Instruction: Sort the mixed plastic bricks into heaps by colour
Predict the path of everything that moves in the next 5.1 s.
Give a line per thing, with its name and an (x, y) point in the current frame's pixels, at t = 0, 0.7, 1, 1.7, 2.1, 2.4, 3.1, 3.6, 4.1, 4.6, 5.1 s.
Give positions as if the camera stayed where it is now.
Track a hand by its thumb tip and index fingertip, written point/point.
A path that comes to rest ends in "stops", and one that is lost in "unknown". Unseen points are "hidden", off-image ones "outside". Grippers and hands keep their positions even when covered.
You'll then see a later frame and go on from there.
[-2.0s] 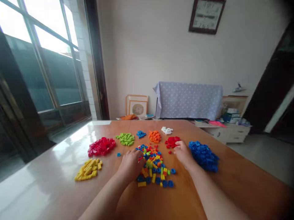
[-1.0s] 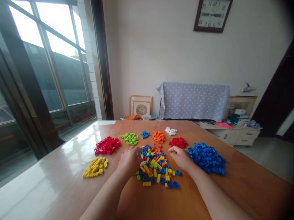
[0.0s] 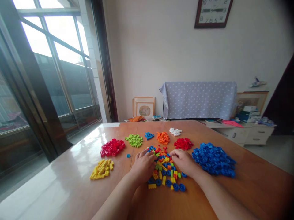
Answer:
round blue plastic piece: (184, 175) (184, 175) (184, 175) (184, 175) (211, 166) (221, 173) hidden hidden hidden hidden hidden
round blue plastic piece: hidden hidden hidden hidden hidden hidden (168, 162) (193, 157) (213, 160) hidden hidden
left hand: (155, 163)/(159, 160) (154, 160)/(156, 157) (156, 162)/(159, 155) (155, 162)/(158, 160) (152, 154)/(155, 151) (156, 156)/(159, 153) (166, 163)/(166, 157) (166, 162)/(165, 156) (161, 157)/(160, 154) (153, 150)/(152, 149) (148, 148)/(146, 147)
right hand: (174, 157)/(171, 157) (179, 154)/(175, 153) (179, 153)/(175, 150) (188, 178)/(186, 177) (210, 168)/(210, 166) (222, 178)/(220, 173) (176, 173)/(173, 165) (192, 161)/(190, 156) (212, 163)/(211, 156) (206, 161)/(202, 159) (189, 169)/(185, 168)

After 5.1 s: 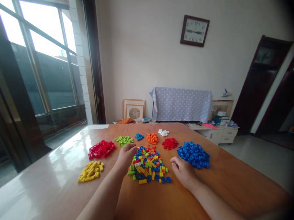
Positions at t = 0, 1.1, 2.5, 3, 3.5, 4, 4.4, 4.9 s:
yellow brick: hidden hidden (149, 156) hidden hidden hidden (106, 171) (101, 172)
left hand: (140, 147)/(137, 146) (141, 156)/(142, 156) (149, 160)/(151, 159) (123, 159)/(123, 163) unknown
right hand: (175, 164)/(171, 164) (156, 164)/(157, 166) (150, 159)/(150, 162) (152, 156)/(152, 158) (153, 157)/(152, 158) (152, 158)/(152, 160) stops

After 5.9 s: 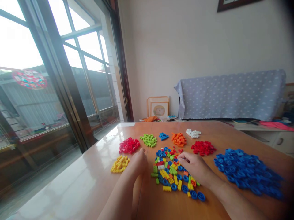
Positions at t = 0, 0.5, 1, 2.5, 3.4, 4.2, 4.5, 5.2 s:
left hand: (145, 156)/(146, 153) (142, 158)/(143, 160) (143, 156)/(143, 159) (165, 165)/(172, 163) (169, 168)/(176, 167) stops
right hand: (180, 159)/(180, 164) (181, 158)/(180, 162) (181, 158)/(180, 162) (183, 168)/(178, 168) (183, 166)/(178, 167) (181, 168)/(174, 167) (181, 170)/(175, 166) (181, 167)/(180, 168)

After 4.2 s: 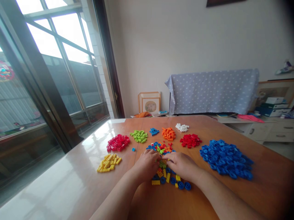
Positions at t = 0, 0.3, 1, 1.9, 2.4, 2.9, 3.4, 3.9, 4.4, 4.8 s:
left hand: (158, 164)/(163, 162) (159, 162)/(162, 160) (160, 164)/(164, 161) (163, 163)/(162, 160) (139, 158)/(142, 155) (117, 157)/(119, 154) (133, 150)/(133, 147) (139, 151)/(135, 149) (140, 150)/(134, 150) (144, 156)/(144, 152)
right hand: (169, 162)/(163, 161) (169, 164)/(163, 161) (170, 161)/(168, 162) (161, 158)/(161, 158) (165, 154)/(165, 156) (167, 153)/(167, 155) (168, 151)/(168, 154) (168, 152)/(168, 155) (168, 152)/(168, 156) (170, 149)/(169, 151)

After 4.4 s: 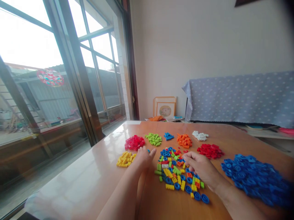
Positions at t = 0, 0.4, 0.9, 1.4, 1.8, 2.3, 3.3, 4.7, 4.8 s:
yellow brick: hidden (188, 163) (188, 163) (188, 163) (188, 163) (188, 162) (180, 161) (133, 156) (130, 155)
left hand: (155, 151)/(150, 151) (159, 158)/(159, 155) (167, 165)/(166, 165) (166, 165)/(166, 164) (167, 164)/(167, 163) (167, 163)/(167, 163) (178, 166)/(181, 164) (140, 152)/(142, 151) (133, 154)/(135, 153)
right hand: (185, 157)/(184, 161) (187, 155)/(186, 157) (195, 157)/(192, 155) (194, 162)/(190, 162) (193, 164)/(191, 163) (192, 161)/(191, 164) (179, 161)/(180, 166) (185, 160)/(186, 166) (185, 160)/(187, 167)

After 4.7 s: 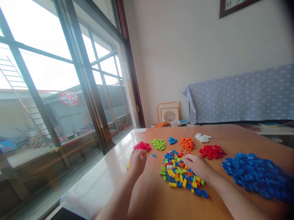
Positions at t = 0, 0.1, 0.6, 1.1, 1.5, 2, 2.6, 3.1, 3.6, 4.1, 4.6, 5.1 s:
yellow brick: hidden hidden hidden hidden hidden (189, 166) (187, 166) (180, 158) (177, 159) (154, 150) (141, 162) (141, 161)
left hand: (145, 155)/(147, 154) (139, 158)/(141, 157) (135, 160)/(137, 157) (148, 154)/(151, 153) (171, 157)/(174, 156) (174, 163)/(178, 162) (174, 163)/(179, 163) (181, 166)/(180, 159) (174, 162)/(176, 160) (154, 152)/(154, 148) (141, 164)/(143, 162) (140, 162)/(140, 159)
right hand: (184, 160)/(185, 165) (184, 160)/(186, 165) (185, 158)/(188, 164) (190, 155)/(187, 156) (193, 163)/(190, 163) (194, 164)/(191, 166) (193, 168)/(192, 168) (184, 159)/(185, 161) (181, 160)/(184, 165) (183, 159)/(187, 165) stops

